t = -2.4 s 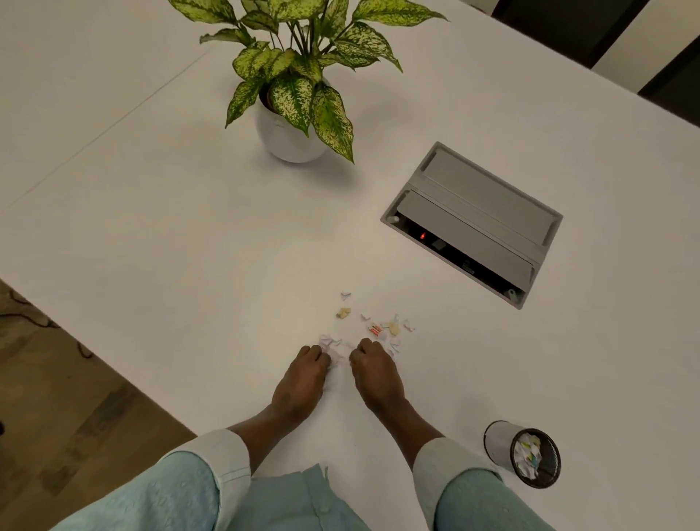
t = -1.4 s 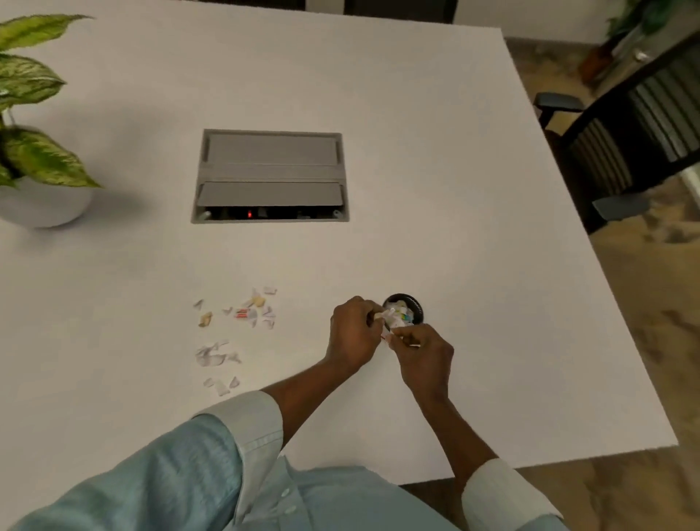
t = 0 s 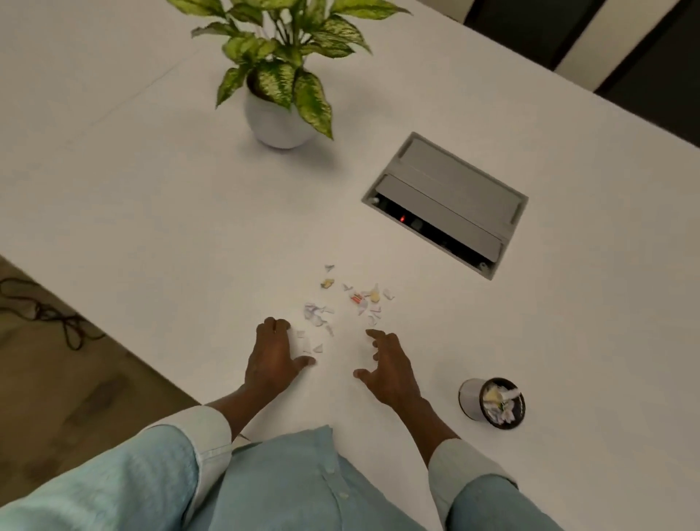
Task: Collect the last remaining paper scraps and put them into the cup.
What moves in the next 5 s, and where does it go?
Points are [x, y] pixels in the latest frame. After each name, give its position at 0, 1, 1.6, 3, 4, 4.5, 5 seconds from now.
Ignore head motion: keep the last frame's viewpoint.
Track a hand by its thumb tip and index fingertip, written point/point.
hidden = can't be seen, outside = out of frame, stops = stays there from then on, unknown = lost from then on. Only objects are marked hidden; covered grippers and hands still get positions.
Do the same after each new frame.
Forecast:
bunch of white paper scraps: [317, 316] hidden [422, 391] hidden hidden hidden hidden
small bunch of white paper scraps: [307, 343] hidden [376, 361] hidden hidden hidden hidden
left hand: [316, 362]/[289, 332] [308, 335]/[310, 338] [374, 363]/[378, 364] [381, 417]/[418, 365] [386, 403]/[406, 365] [359, 338]/[353, 336] [365, 317]/[358, 287]
right hand: [354, 372]/[369, 333] [338, 328]/[333, 331] [403, 388]/[407, 384] [486, 422]/[510, 388] [489, 413]/[491, 404] [394, 353]/[404, 328] [376, 325]/[378, 280]

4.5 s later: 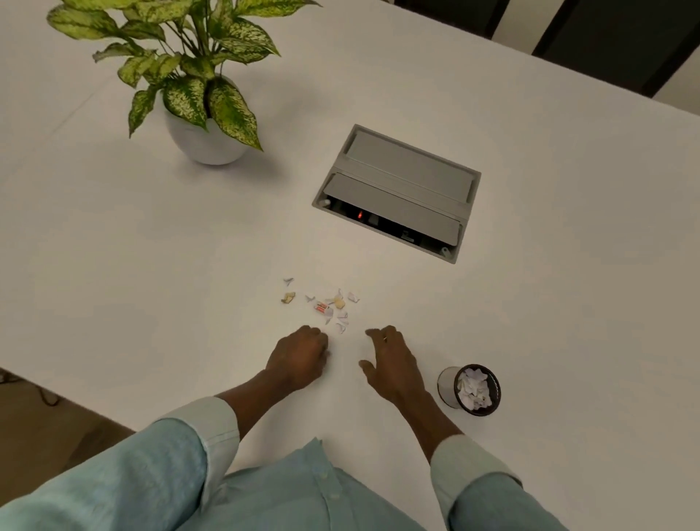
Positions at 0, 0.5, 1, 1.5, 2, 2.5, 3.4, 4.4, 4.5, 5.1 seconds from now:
bunch of colored paper scraps: [332, 309] [333, 313] [368, 342] [412, 377] [484, 395] [475, 389] hidden hidden hidden hidden
yellow and white crumpled paper bits: [288, 297] [288, 297] [288, 297] [288, 297] [288, 297] [288, 297] [288, 297] [288, 297] [291, 301] [314, 332]
twisted white paper scrap: hidden hidden hidden hidden [335, 323] [335, 323] [335, 323] [335, 323] [335, 323] [335, 343]
left hand: [325, 350]/[320, 349] [331, 327]/[319, 296] [317, 327]/[324, 324] [364, 356]/[368, 347] [470, 393]/[474, 385] [435, 380]/[433, 364] [354, 406]/[363, 370] [289, 314]/[281, 280] [291, 310]/[288, 277] [282, 330]/[292, 329]
right hand: [363, 360]/[370, 332] [343, 333]/[338, 286] [353, 321]/[346, 320] [398, 375]/[396, 368] [484, 407]/[491, 401] [487, 418]/[485, 389] [473, 407]/[470, 392] [341, 329]/[340, 291] [339, 325]/[333, 290] [349, 340]/[342, 339]

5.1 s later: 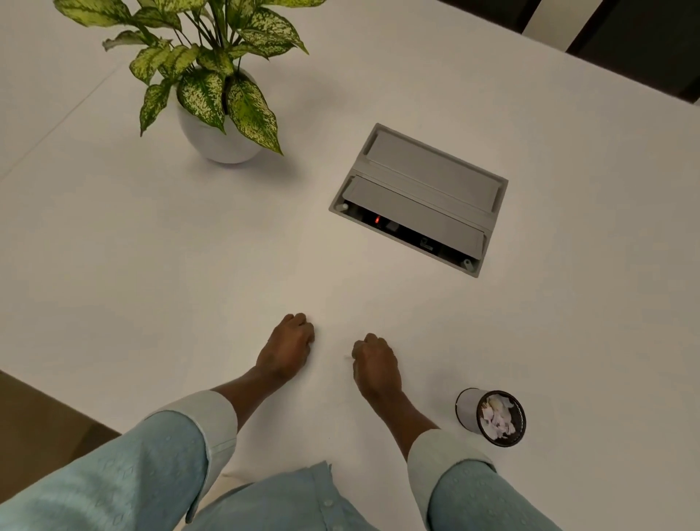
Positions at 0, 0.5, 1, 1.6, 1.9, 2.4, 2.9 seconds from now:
yellow and white crumpled paper bits: [329, 348] [352, 381] [494, 409] hidden hidden hidden hidden
twisted white paper scrap: [350, 357] [404, 405] [511, 427] [516, 425] hidden hidden hidden
left hand: [296, 345]/[306, 343] [350, 394]/[360, 389] [491, 419]/[501, 419] [470, 409]/[468, 411] [386, 446]/[410, 390] [361, 428]/[412, 389] [363, 428]/[375, 392]
right hand: [366, 357]/[358, 356] [406, 420]/[409, 416] [512, 437]/[521, 438] [528, 443]/[523, 425] [489, 447]/[496, 418] [482, 448]/[490, 418] [492, 445]/[488, 434]

